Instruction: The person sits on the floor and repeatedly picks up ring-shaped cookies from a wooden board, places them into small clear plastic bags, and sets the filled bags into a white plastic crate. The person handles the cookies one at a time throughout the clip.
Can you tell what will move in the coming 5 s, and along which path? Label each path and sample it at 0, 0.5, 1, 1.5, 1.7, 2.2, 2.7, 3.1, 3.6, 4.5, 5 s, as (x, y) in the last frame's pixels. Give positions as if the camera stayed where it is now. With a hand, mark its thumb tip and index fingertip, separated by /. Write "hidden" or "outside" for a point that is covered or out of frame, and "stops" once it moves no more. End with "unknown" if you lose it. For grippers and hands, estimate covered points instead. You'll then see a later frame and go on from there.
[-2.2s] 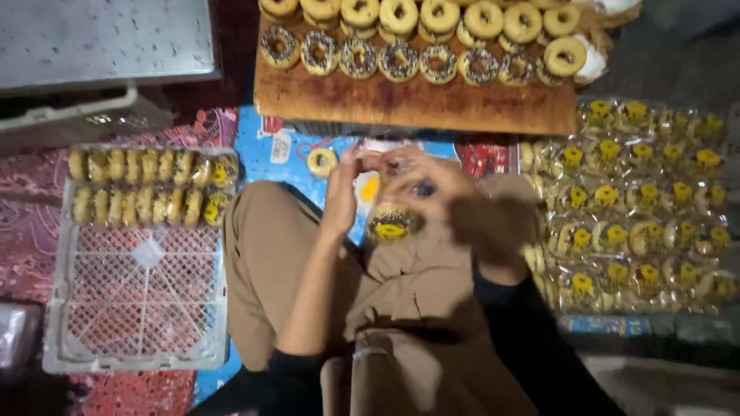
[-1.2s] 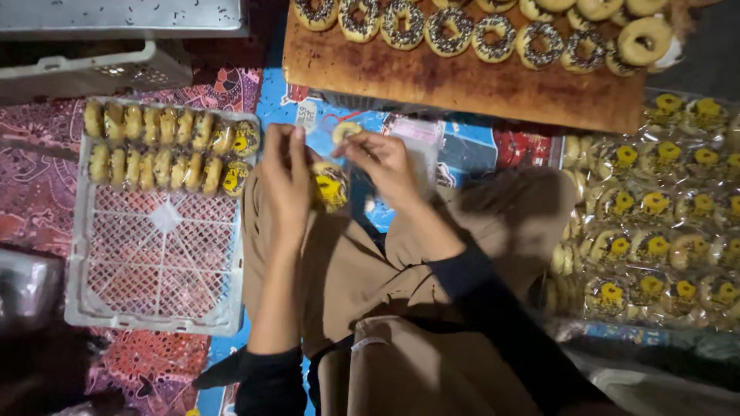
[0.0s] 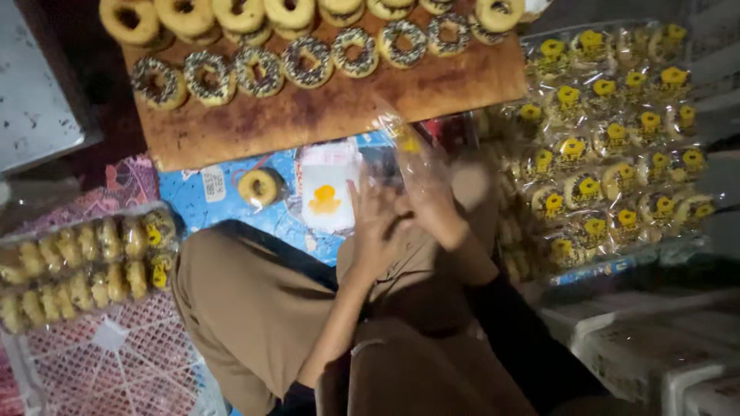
ring cookie in clear bag: hidden hidden hidden hidden hidden hidden hidden (268, 184) (276, 259) (194, 281) (192, 293)
sprinkled ring cookie in clear bag: (259, 186) (259, 186) (259, 186) (259, 186) (259, 186) (259, 186) (259, 186) (260, 213) (262, 247) (195, 286) (165, 304)
sprinkled ring cookie: (499, 10) (496, 7) (324, 228) (314, 290) (353, 275) (271, 330) (260, 290) (255, 186) (236, 243) (172, 294) (145, 316)
clear bag with yellow logo: (387, 173) (284, 211) (307, 208) (320, 255) (364, 247) (290, 295) (268, 282) (263, 181) (247, 236) (177, 291) (146, 315)
clear bag with yellow logo: (404, 139) (371, 89) stops
left hand: (391, 211)/(383, 192) (253, 203)/(262, 193) (260, 205)/(279, 182) (279, 229)/(293, 216) (352, 262)/(342, 256) (266, 292)/(265, 285) (251, 291)/(253, 299) (263, 174)/(234, 189) (287, 256)/(211, 236) (207, 272)/(144, 291) (200, 277)/(133, 290)
right hand: (375, 208)/(383, 159) (471, 22)/outside (343, 235)/(347, 198) (344, 257)/(334, 237) (385, 244)/(372, 222) (378, 213)/(383, 171) (290, 267)/(292, 268) (256, 174)/(268, 163) (237, 241)/(242, 201) (319, 229)/(306, 212) (345, 170)/(347, 167)

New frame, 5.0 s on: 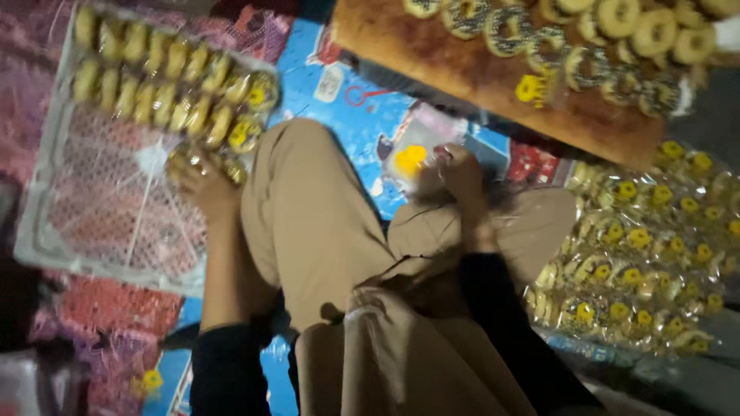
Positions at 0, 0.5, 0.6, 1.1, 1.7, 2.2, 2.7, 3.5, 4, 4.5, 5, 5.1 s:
sprinkled ring cookie: (423, 3) (423, 3) (423, 3) (423, 3) (423, 3) outside (371, 122) (507, 223) (380, 193) (351, 171) (369, 119) (369, 119)
clear bag with yellow logo: (533, 90) (511, 102) (456, 122) (462, 198) (435, 156) (264, 90) (357, 112) (490, 209) (377, 188) (350, 171) (369, 119) (369, 119)
clear bag with yellow logo: hidden hidden hidden hidden hidden hidden hidden hidden hidden hidden (421, 143) (425, 158)
left hand: (250, 161)/(185, 134) (357, 167)/(332, 134) (424, 193)/(426, 153) (432, 185)/(460, 187) (396, 135)/(398, 116) (230, 95)/(251, 78) (317, 103)/(327, 71) (463, 231)/(464, 223) (359, 120)/(354, 122) (330, 155)/(322, 165) (425, 154)/(402, 128) (425, 148)/(400, 129)
right hand: (438, 147)/(438, 145) (483, 131)/(469, 144) (467, 157)/(462, 172) (439, 225)/(443, 206) (397, 180)/(404, 130) outside (381, 156)/(396, 114) (463, 231)/(471, 218) (417, 164)/(413, 137) (384, 158)/(388, 163) (411, 144)/(418, 126) (418, 144)/(420, 138)

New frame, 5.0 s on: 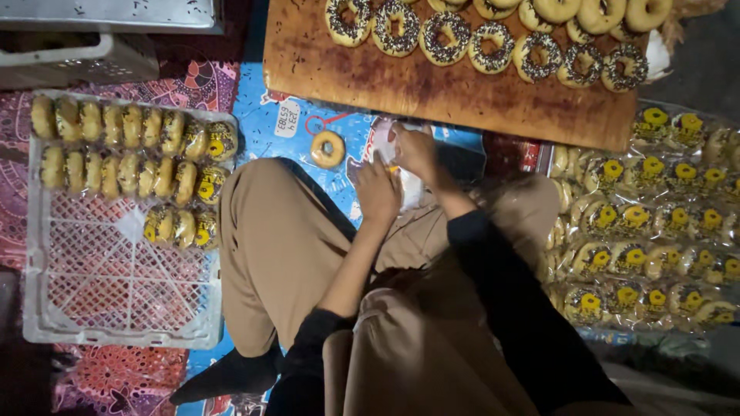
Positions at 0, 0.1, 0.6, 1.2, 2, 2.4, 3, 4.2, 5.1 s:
sprinkled ring cookie: (348, 20) (348, 20) (348, 20) (327, 113) (399, 253) (440, 242) (315, 168) (320, 151) (320, 151)
sprinkled ring cookie: (395, 29) (395, 29) (395, 29) (395, 29) (395, 29) (395, 29) (395, 29) (395, 29) (313, 162)
clear bag with yellow logo: (391, 156) (396, 171) (333, 137) (269, 141) (392, 237) (432, 225) (315, 165) (320, 151) (320, 151)
clear bag with yellow logo: hidden hidden hidden hidden hidden hidden hidden (406, 170) (306, 143)
left hand: (396, 166)/(370, 145) (394, 161)/(367, 146) (311, 126)/(302, 114) (238, 148)/(265, 126) (379, 180)/(384, 164) (427, 251)/(424, 238) (283, 157)/(284, 159) (405, 168)/(404, 153) (271, 144)/(283, 117)
right hand: (380, 160)/(384, 140) (386, 159)/(386, 153) (350, 198)/(340, 175) (335, 139)/(343, 93) (414, 206)/(411, 183) (425, 242)/(431, 230) (333, 161)/(331, 159) (401, 207)/(399, 194) (334, 183)/(340, 136)

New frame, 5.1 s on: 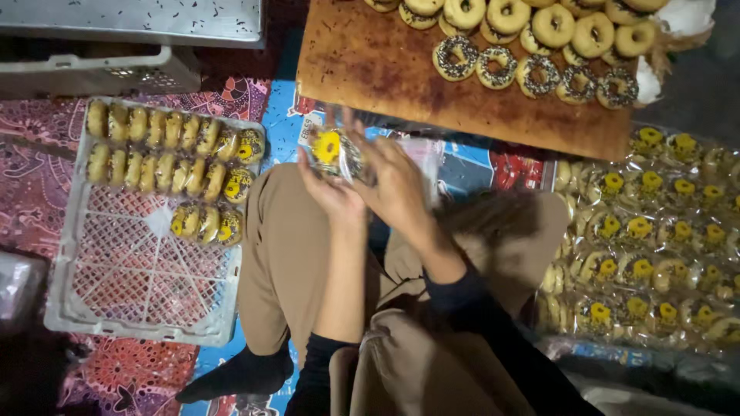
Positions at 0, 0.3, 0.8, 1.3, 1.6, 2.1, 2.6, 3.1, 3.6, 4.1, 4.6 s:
sprinkled ring cookie: hidden hidden hidden hidden hidden hidden (325, 275) (166, 230) (167, 223) (168, 216) (168, 216)
sprinkled ring cookie: (341, 157) (341, 157) (341, 157) (341, 157) (341, 157) (330, 205) (318, 258) (146, 228) (148, 221) (150, 215) (150, 215)
sprinkled ring cookie: (338, 158) (358, 169) (437, 206) (337, 202) (316, 207) (343, 153) (305, 241) (122, 227) (128, 221) (133, 215) (133, 215)
clear bag with yellow logo: (341, 157) (341, 157) (341, 157) (341, 157) (341, 157) (330, 206) (319, 258) (150, 227) hidden hidden hidden
clear bag with yellow logo: (328, 149) (357, 168) (431, 199) (336, 198) (317, 210) (345, 156) (312, 241) (131, 224) hidden hidden hidden
clear bag with yellow logo: hidden hidden hidden hidden hidden hidden hidden hidden hidden (400, 185) (428, 153)
left hand: (297, 148)/(309, 125) (326, 157)/(311, 134) (425, 219)/(419, 205) (316, 150)/(315, 154) (297, 204)/(296, 208) (364, 140)/(332, 144) (350, 285)/(285, 217) (180, 213)/(115, 217) (197, 191)/(121, 199) (390, 150)/(359, 130) (397, 164)/(402, 143)
right hand: (354, 182)/(361, 139) (370, 184)/(375, 161) (423, 227)/(434, 214) (378, 187)/(372, 168) (335, 198)/(335, 210) (341, 145)/(368, 137) (322, 284)/(317, 216) (344, 208)/(330, 188) (431, 184)/(425, 178) (396, 179)/(397, 173) (406, 216)/(402, 173)

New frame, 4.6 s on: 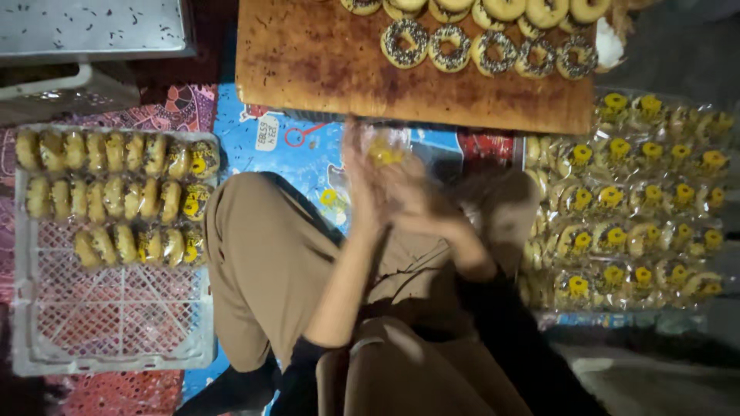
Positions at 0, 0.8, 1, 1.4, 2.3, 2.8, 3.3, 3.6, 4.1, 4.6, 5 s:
sprinkled ring cookie: (405, 43) (335, 175) (296, 168) (346, 242) (283, 242) (277, 230) (291, 146) stops
clear bag with yellow logo: (386, 150) (315, 161) (277, 156) (346, 246) (286, 236) (278, 230) (291, 146) stops
clear bag with yellow logo: hidden hidden hidden hidden hidden hidden (357, 190) (367, 193) (393, 199) (400, 194) (332, 147)
left hand: (360, 160)/(364, 138) (277, 156)/(288, 130) (282, 157)/(250, 124) (310, 175)/(315, 168) (271, 191)/(270, 189) (258, 231)/(257, 238) (324, 142)/(312, 139) (367, 163)/(383, 170) (376, 194)/(394, 193) (406, 201)/(413, 189) (302, 121)/(311, 109)
right hand: (376, 213)/(367, 170) (339, 191)/(353, 152) (323, 189)/(315, 147) (367, 206)/(356, 183) (400, 184)/(388, 152) (313, 202)/(317, 209) (349, 172)/(359, 163) (373, 183)/(383, 169) (379, 224)/(392, 215) (400, 220)/(403, 193) (388, 168)/(396, 112)

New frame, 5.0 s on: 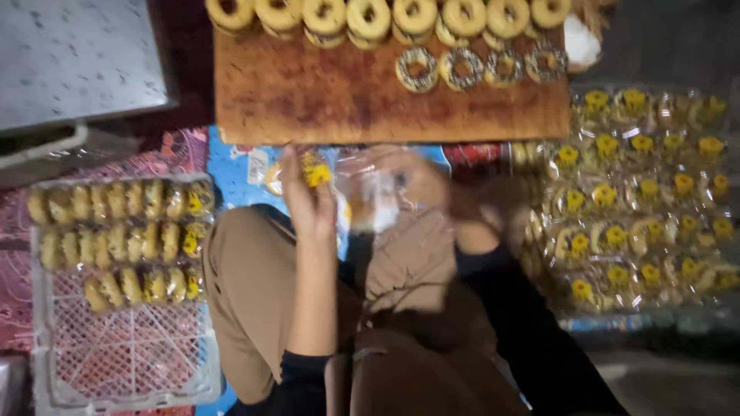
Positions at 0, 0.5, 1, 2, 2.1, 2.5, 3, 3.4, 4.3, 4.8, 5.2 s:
sprinkled ring cookie: (417, 68) (377, 91) (344, 192) (352, 243) (352, 250) (287, 266) (276, 249) (284, 173) (279, 173) stops
sprinkled ring cookie: (460, 68) (460, 68) (460, 68) (460, 68) (460, 68) (460, 68) (460, 68) (460, 68) (465, 70) (351, 199) (323, 194)
clear bag with yellow logo: (318, 174) (284, 171) (319, 189) (354, 240) (354, 246) (289, 264) (277, 249) (285, 173) (279, 173) stops
clear bag with yellow logo: hidden hidden hidden hidden hidden hidden (363, 198) (362, 206) (288, 174) (304, 181) (315, 188)
left hand: (286, 153)/(295, 141) (262, 169)/(282, 149) (285, 182)/(299, 159) (347, 272)/(342, 258) (347, 267)/(338, 251) (248, 212)/(253, 213) (263, 252)/(261, 258) (269, 168)/(255, 154) (262, 165)/(276, 157) (278, 180)/(287, 153) (305, 181)/(266, 158)
right hand: (371, 190)/(374, 136) (374, 111)/(402, 73) (347, 210)/(353, 169) (371, 257)/(372, 238) (362, 266)/(366, 246) (372, 210)/(356, 176) (312, 242)/(312, 244) (361, 192)/(362, 179) (446, 89)/(487, 42) (362, 212)/(376, 181) (337, 194)/(333, 174)

